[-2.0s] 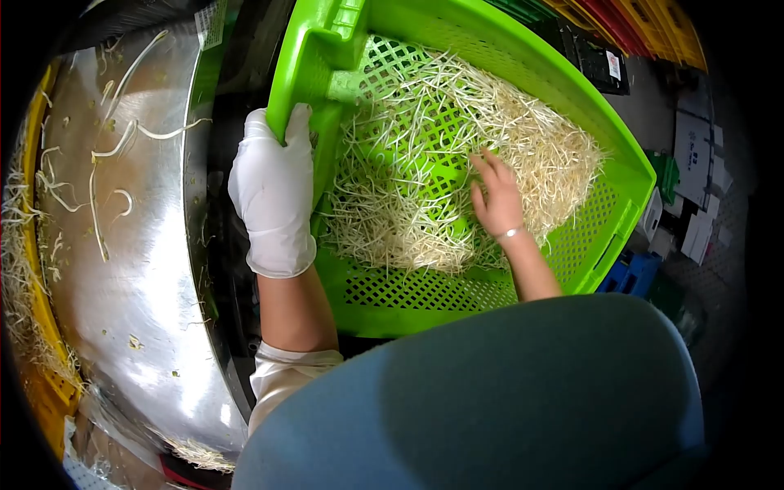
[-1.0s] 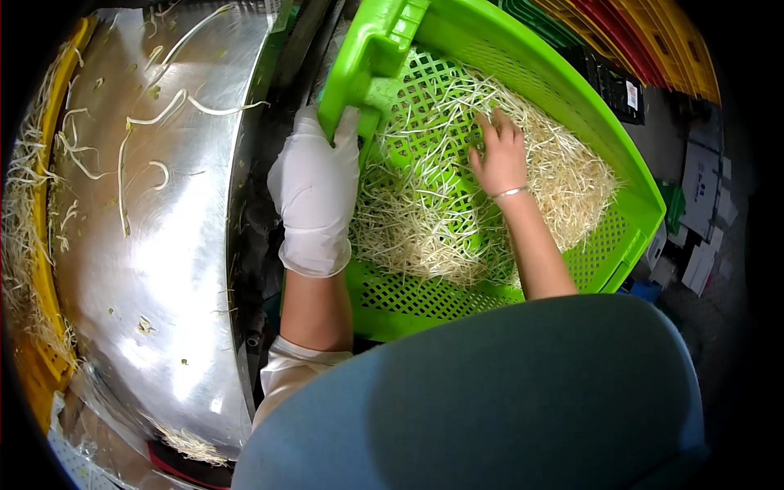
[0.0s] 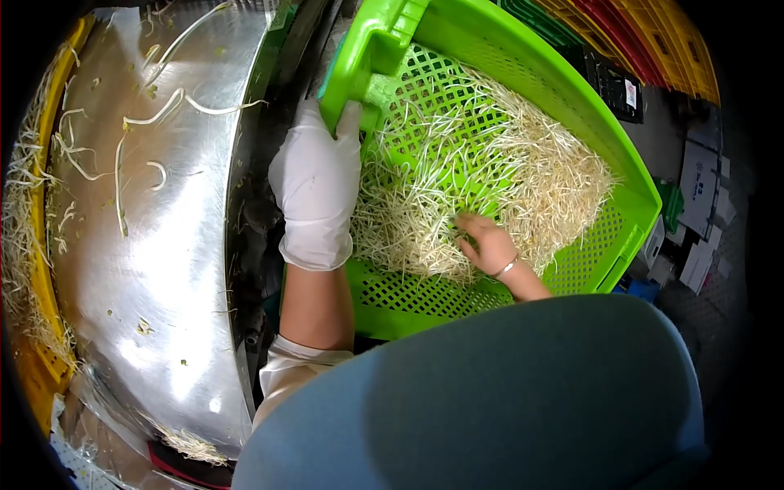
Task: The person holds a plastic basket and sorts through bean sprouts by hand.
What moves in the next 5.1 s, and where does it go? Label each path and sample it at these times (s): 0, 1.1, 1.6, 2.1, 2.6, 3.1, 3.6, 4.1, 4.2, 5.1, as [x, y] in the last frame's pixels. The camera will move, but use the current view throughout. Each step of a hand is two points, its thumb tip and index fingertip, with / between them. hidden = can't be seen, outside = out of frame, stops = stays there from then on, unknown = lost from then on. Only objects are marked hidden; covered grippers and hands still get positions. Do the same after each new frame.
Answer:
green plastic basket: [475, 176] [468, 179] [462, 180] [448, 186] [456, 185] [453, 193] [450, 189] [479, 189] [481, 191] [497, 184]
right hand: [466, 232]/[460, 213] [434, 202]/[424, 174] [397, 214]/[388, 189] [417, 215]/[417, 191] [480, 167]/[486, 146] [393, 262]/[391, 255] [376, 222]/[387, 221] [441, 226]/[439, 223] [508, 228]/[507, 221] [450, 256]/[445, 232]

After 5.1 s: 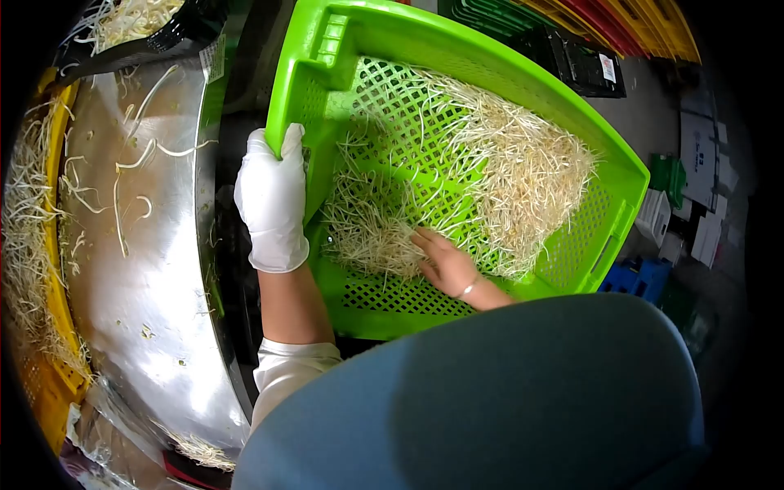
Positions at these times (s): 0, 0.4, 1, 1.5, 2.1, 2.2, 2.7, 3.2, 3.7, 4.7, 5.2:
green plastic basket: [446, 176] [444, 163] [441, 160] [439, 160] [435, 168] [434, 167] [433, 167] [437, 170] [441, 173] [436, 165] [433, 169]
right hand: [425, 254]/[417, 231] [482, 151]/[481, 122] [421, 171]/[423, 141] [445, 197]/[434, 159] [486, 112]/[492, 86] [460, 128]/[461, 108] [438, 152]/[441, 147] [556, 207]/[558, 198] [466, 137]/[484, 104] [447, 200]/[444, 180] [409, 207]/[406, 179]

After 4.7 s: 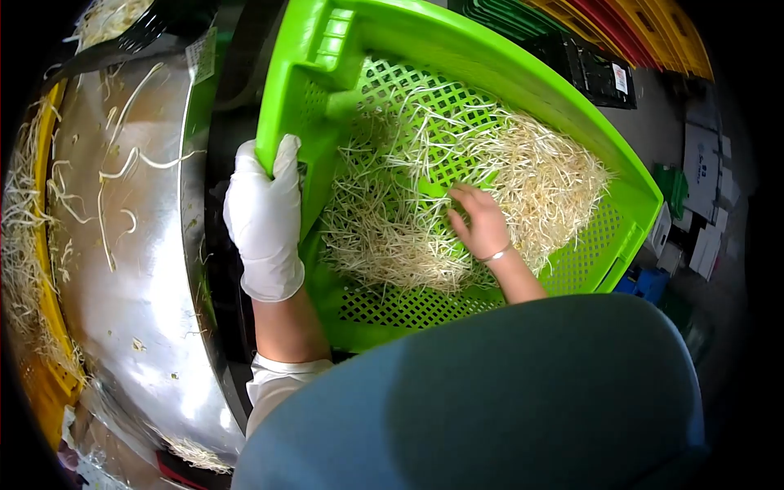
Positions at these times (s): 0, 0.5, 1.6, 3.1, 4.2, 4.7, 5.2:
left hand: [289, 140]/[276, 153] [294, 134]/[278, 146] [298, 122]/[276, 134] stops
right hand: [453, 213]/[451, 191] [413, 219]/[411, 189] [455, 116]/[463, 114] [522, 194]/[524, 184] [531, 209]/[534, 187] [466, 218]/[464, 200] [420, 167]/[416, 159]

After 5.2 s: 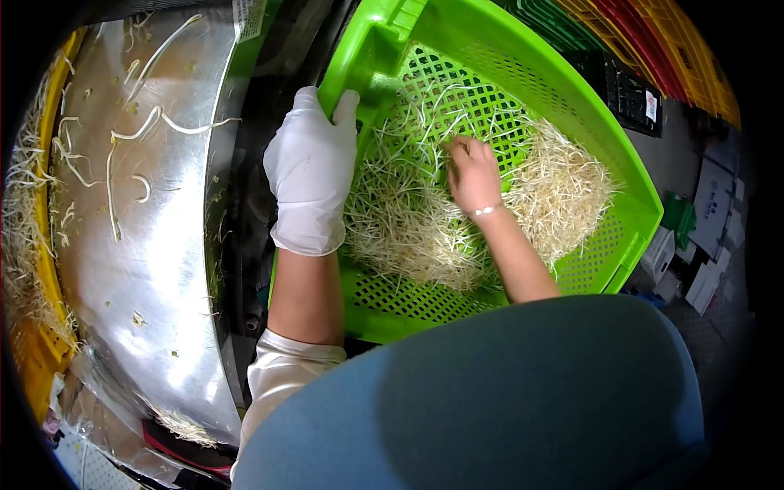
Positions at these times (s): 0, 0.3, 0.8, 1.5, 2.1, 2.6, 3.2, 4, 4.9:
right hand: [452, 162]/[448, 153] [458, 162]/[459, 156] [621, 253]/[628, 252] [489, 182]/[490, 172] [455, 181]/[464, 154] [384, 231]/[381, 202] [478, 244]/[481, 226] [632, 288]/[642, 282] [535, 228]/[534, 216]

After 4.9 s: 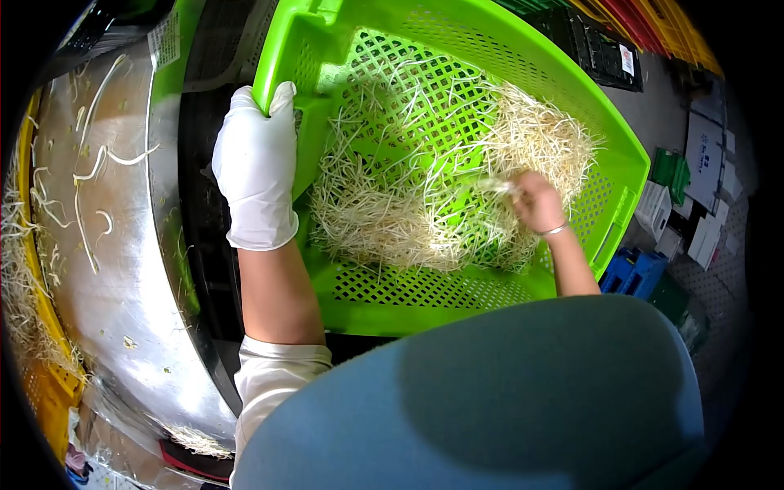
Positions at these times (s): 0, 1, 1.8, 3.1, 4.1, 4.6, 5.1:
green plastic basket: [439, 162] [437, 155] [431, 151] [436, 156] [435, 141] [418, 148] [418, 147]
pile of bean sprouts: [537, 159] [538, 157] [537, 153] [529, 163] [535, 122] [530, 155] [533, 153]
right hand: [514, 195]/[510, 182] [471, 147]/[472, 142] [449, 190]/[444, 185] [645, 246]/[652, 243] [361, 211]/[354, 178] [410, 177]/[411, 149] [447, 153]/[453, 131]

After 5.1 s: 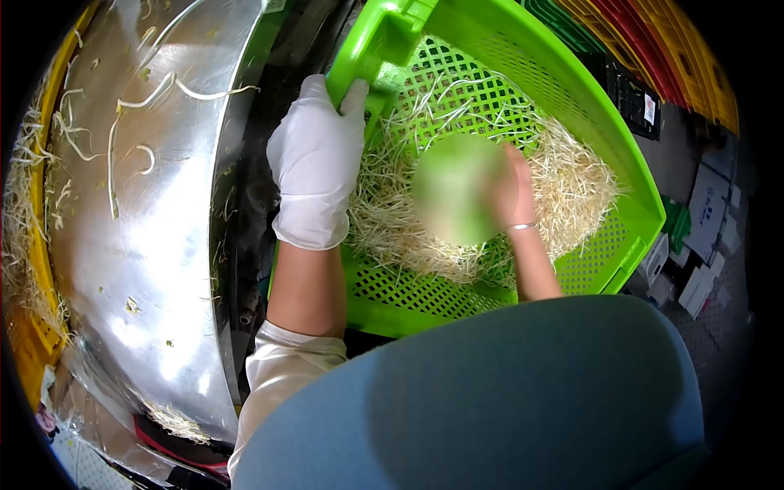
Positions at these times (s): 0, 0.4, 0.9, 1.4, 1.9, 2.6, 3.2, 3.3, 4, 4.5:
green plastic basket: [483, 171] [489, 170] [488, 168] [487, 168] [505, 192] outside [205, 479] [191, 479] [190, 456] [184, 464]
pile of bean sprouts: [566, 191] [572, 190] [572, 186] [568, 190] [582, 218] hidden outside outside [121, 398] [117, 377]
left hand: [363, 87]/[319, 92] [360, 88]/[332, 102] [355, 90]/[331, 105] [352, 91]/[326, 107] [363, 85]/[329, 94] unknown
right hand: [486, 174]/[496, 154] [468, 197]/[481, 163] [477, 207]/[485, 178] [519, 199]/[529, 180] [606, 271]/[625, 274] [688, 325]/[688, 313] [481, 393]/[573, 216] [459, 331]/[571, 135] [179, 415]/[142, 398] [189, 403]/[183, 394]

